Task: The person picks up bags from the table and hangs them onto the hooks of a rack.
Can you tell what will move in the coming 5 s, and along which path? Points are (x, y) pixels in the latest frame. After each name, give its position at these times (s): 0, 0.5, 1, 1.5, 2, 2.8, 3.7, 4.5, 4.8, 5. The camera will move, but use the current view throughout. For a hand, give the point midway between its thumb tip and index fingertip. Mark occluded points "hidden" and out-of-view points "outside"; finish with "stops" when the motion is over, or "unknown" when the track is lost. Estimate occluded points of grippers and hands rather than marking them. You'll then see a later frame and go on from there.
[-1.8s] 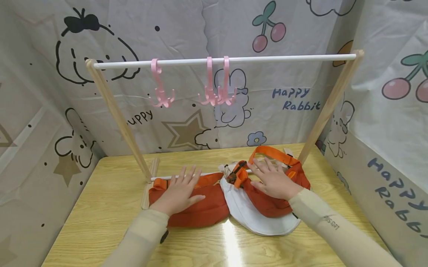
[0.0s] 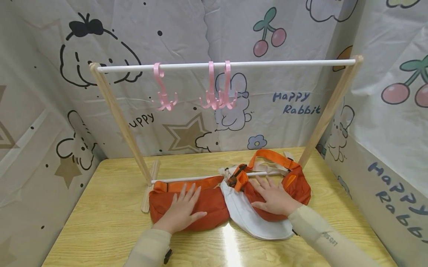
orange waist bag: (280, 198) (280, 198) (280, 198) (279, 195) (279, 193) (270, 184) (259, 181) (244, 184) (238, 184) (237, 185)
right hand: (246, 189) (247, 194) (250, 201) (252, 201) (256, 194) (263, 175) (257, 169) (240, 173) (232, 175) (227, 177)

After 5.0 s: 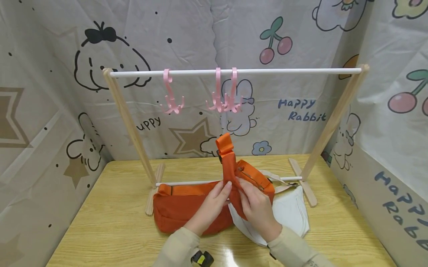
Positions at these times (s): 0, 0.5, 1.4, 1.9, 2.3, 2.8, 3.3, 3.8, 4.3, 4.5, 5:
orange waist bag: (241, 190) (237, 193) (231, 196) (231, 199) (228, 201) (228, 204) (227, 205) (224, 205) (220, 202) stops
left hand: (228, 178) (225, 181) (209, 179) (204, 176) (201, 176) (199, 179) (200, 178) (191, 177) (181, 179) (179, 179) (181, 186)
right hand: (231, 181) (224, 196) (228, 204) (243, 189) (249, 174) (251, 170) (251, 169) (259, 167) (267, 159) (269, 155) (271, 145)

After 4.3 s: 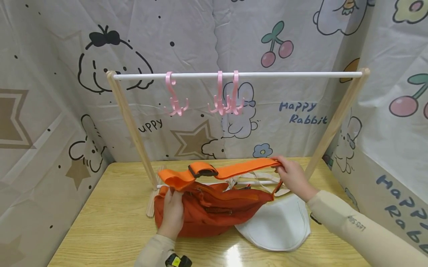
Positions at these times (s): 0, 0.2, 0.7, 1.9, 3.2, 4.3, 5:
orange waist bag: (221, 205) (221, 203) (221, 205) (244, 204) (259, 199) (212, 199) (198, 188)
left hand: (182, 181) (180, 181) (182, 188) (203, 199) (225, 160) (185, 147) (162, 131)
right hand: (268, 161) (270, 157) (273, 148) (255, 122) (245, 125) (234, 144) (221, 135)

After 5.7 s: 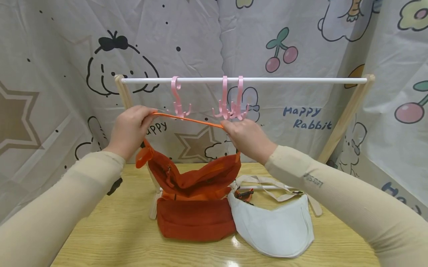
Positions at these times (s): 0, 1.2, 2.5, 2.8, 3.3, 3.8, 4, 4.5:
orange waist bag: (194, 182) (189, 168) (191, 181) (195, 183) (192, 188) (193, 188) (193, 187) (198, 178)
left hand: (156, 116) (151, 103) (158, 120) (164, 126) (169, 133) (168, 136) (167, 137) (166, 142)
right hand: (220, 128) (212, 113) (209, 132) (208, 142) (208, 158) (209, 170) (210, 174) (219, 180)

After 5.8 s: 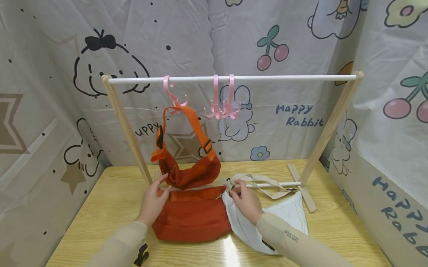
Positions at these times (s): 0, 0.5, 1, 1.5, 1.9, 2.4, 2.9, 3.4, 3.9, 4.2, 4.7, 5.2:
orange waist bag: (191, 220) (191, 220) (191, 220) (191, 218) (190, 218) (179, 208) (173, 206) (171, 191) (178, 189) (183, 186) (188, 184) (190, 184)
left hand: (168, 178) (185, 202) (191, 225) (189, 222) (184, 216) (173, 199) (163, 194) (151, 181) (154, 181) (155, 183) (157, 183) (158, 186)
right hand: (228, 185) (229, 186) (231, 187) (231, 190) (233, 191) (234, 192) (234, 192) (233, 193) (232, 192) (229, 190) (228, 189) (223, 189)

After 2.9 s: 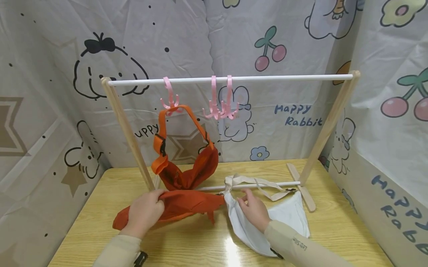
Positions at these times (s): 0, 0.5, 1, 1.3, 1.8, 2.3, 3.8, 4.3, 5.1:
orange waist bag: (173, 206) (171, 191) (177, 189) (182, 186) (188, 184) (189, 184) (180, 187) (190, 213) (207, 218)
left hand: (162, 195) (151, 182) (153, 182) (155, 184) (157, 184) (158, 187) unknown
right hand: (234, 192) (233, 193) (232, 192) (229, 190) (227, 189) (223, 189) (242, 180) (249, 154) (240, 129)

